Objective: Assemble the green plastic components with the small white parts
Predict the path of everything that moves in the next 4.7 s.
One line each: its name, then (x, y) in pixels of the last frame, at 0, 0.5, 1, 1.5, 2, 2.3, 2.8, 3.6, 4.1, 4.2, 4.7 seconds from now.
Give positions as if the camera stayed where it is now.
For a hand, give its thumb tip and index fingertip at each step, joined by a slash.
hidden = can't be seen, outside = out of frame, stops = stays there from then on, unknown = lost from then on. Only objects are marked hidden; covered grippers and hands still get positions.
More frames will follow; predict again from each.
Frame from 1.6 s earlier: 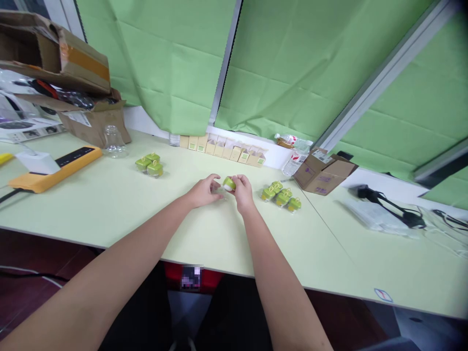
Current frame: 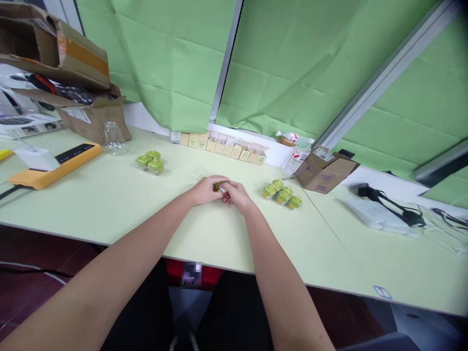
small white part: hidden (227, 188) (234, 180) (231, 188) hidden hidden hidden hidden hidden hidden hidden
left hand: (223, 194)/(232, 183) (226, 194)/(229, 181) (218, 185)/(220, 179) (215, 184)/(220, 180) (216, 182)/(222, 177) (217, 182)/(224, 175) (221, 177)/(227, 174) (219, 171)/(220, 177) (214, 172)/(218, 176) stops
right hand: (221, 185)/(220, 188) (226, 184)/(224, 188) (227, 180)/(229, 181) (230, 192)/(232, 185) (220, 183)/(216, 179) (220, 184)/(213, 179) (224, 183)/(218, 181) (224, 181)/(218, 181) (228, 177)/(226, 175) (228, 177)/(226, 175) (223, 178)/(222, 175)

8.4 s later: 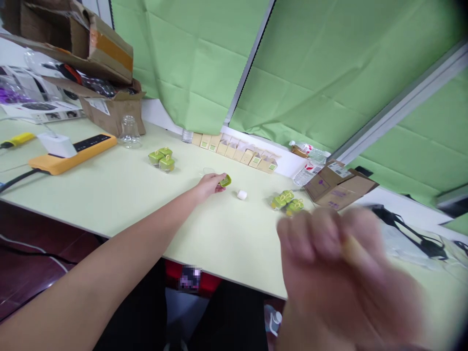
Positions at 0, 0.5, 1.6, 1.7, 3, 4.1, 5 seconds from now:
left hand: (227, 174)/(224, 179) (228, 172)/(227, 176) (234, 180)/(231, 179) (235, 180)/(232, 178) (235, 179)/(234, 182) (232, 185)/(231, 183) (233, 179)/(231, 181)
right hand: (325, 284)/(301, 267) (230, 184)/(228, 182) (232, 180)/(231, 178) stops

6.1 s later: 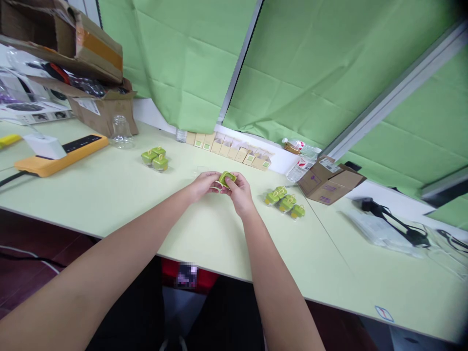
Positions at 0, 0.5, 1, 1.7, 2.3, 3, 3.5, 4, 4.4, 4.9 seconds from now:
green plastic cap: (227, 179) (226, 180) (225, 181) (199, 157) (220, 177) stops
small white part: hidden hidden hidden (235, 186) (232, 183) (228, 180) stops
left hand: (224, 177)/(225, 179) (226, 178)/(223, 179) (226, 177)/(223, 180) (192, 156)/(192, 159) (218, 174)/(216, 175) stops
right hand: (226, 178)/(228, 178) (225, 177)/(227, 176) (228, 174)/(227, 179) (233, 188)/(233, 181) unknown

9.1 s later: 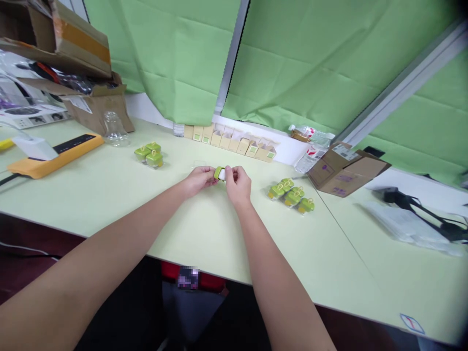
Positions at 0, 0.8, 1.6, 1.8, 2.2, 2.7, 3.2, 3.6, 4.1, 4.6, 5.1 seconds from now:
green plastic cap: (218, 174) (216, 170) (220, 172) (221, 172) (218, 171) (221, 172) (218, 168) (216, 168) (218, 169) (223, 175) (225, 184)
left hand: (221, 173)/(219, 174) (219, 171)/(219, 170) (224, 170)/(221, 173) (224, 170)/(220, 173) (223, 171)/(221, 173) (224, 170)/(222, 174) (222, 170)/(220, 171) (221, 170)/(218, 171) (220, 171)/(218, 172) (223, 172)/(221, 176) (214, 162)/(215, 163)
right hand: (228, 167)/(229, 176) (225, 167)/(225, 174) (222, 168)/(223, 171) (222, 168)/(220, 170) (224, 169)/(219, 170) (224, 167)/(220, 171) (231, 165)/(224, 172) (226, 169)/(222, 172) (230, 170)/(224, 172) (230, 168)/(226, 173) (224, 176)/(226, 178)

